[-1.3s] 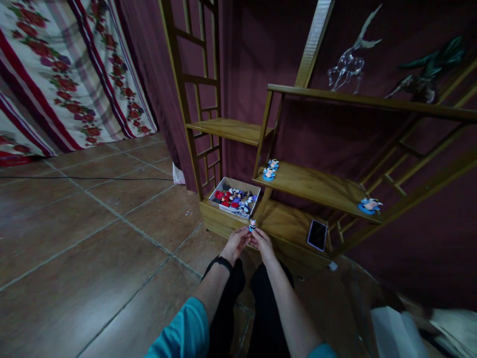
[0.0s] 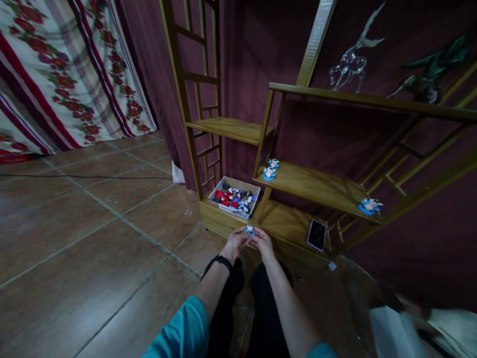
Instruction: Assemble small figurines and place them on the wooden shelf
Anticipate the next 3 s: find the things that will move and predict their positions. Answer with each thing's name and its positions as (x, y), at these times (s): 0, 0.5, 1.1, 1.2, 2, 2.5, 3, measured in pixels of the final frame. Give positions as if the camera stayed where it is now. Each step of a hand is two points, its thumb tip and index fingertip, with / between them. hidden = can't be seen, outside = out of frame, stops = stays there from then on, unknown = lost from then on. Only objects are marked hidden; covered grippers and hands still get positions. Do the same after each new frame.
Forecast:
small white figurine on blue base: (249, 232) (250, 231) (253, 228) (253, 229) (280, 215) (298, 193) (306, 186)
left hand: (251, 234)/(248, 228) (252, 234)/(248, 230) (251, 234)/(247, 229) (251, 235)/(247, 230) (280, 225)/(277, 216) (300, 201)/(295, 191) (310, 195)/(308, 184)
right hand: (252, 235)/(252, 229) (252, 234)/(252, 229) (255, 234)/(253, 229) (254, 235)/(254, 229) (284, 227)/(281, 218) (306, 201)/(301, 194) (315, 192)/(310, 187)

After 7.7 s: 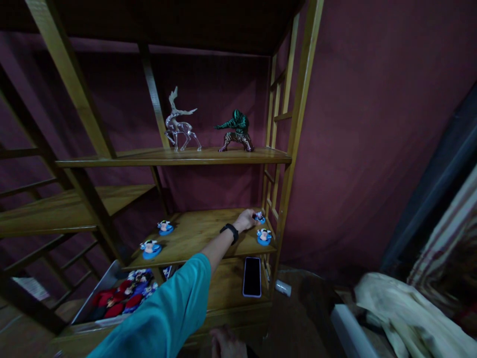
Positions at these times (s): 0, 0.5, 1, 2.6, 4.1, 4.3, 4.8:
left hand: (263, 226)/(261, 221) (258, 221)/(256, 213) (267, 248)/(266, 227) (263, 225)/(258, 210) unknown

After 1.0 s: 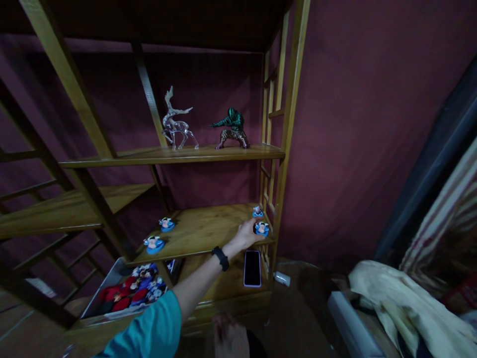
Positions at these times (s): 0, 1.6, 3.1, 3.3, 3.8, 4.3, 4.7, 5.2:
left hand: (265, 240)/(263, 220) (260, 219)/(256, 205) unknown
right hand: (222, 324)/(213, 326) (223, 327)/(213, 323) (216, 335)/(207, 334) (212, 343)/(203, 344) (197, 357)/(184, 357) (144, 308)/(134, 312) (153, 288)/(148, 285) (151, 284)/(152, 283)

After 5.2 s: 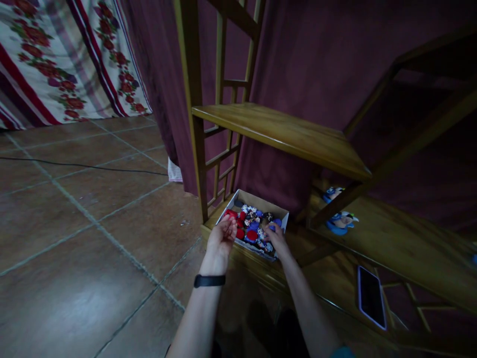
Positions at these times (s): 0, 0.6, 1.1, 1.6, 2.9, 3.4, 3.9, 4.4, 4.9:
round purple figurine base: hidden hidden hidden hidden (247, 222) (257, 228) (260, 232) stops
purple and white figurine: hidden hidden hidden hidden (265, 237) (272, 229) (269, 227) (267, 229) (266, 229)
left hand: (231, 223)/(230, 216) (228, 222)/(226, 214) (223, 221)/(221, 214) (224, 221)/(222, 214) (243, 220)/(248, 220) (253, 226)/(258, 227) (257, 228)/(259, 229) stops
right hand: (265, 229)/(263, 228) (252, 237)/(251, 232) (261, 227)/(259, 226) (252, 233)/(245, 227) (268, 232)/(266, 228) (276, 229)/(275, 222) (271, 231)/(271, 222) stops

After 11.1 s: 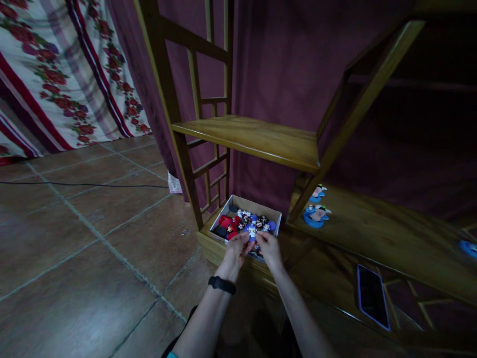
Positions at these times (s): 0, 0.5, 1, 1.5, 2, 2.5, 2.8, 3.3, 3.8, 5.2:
round purple figurine base: (252, 237) (253, 236) (252, 231) (253, 230) (252, 229) (245, 226) (247, 226) (251, 228) stops
right hand: (257, 234)/(254, 231) (254, 234)/(253, 227) (254, 234)/(253, 226) (254, 233)/(255, 224) (254, 232)/(255, 221) (253, 233)/(254, 221) (255, 232)/(255, 222) (258, 230)/(258, 222) (256, 232)/(256, 223) (261, 229)/(260, 223)

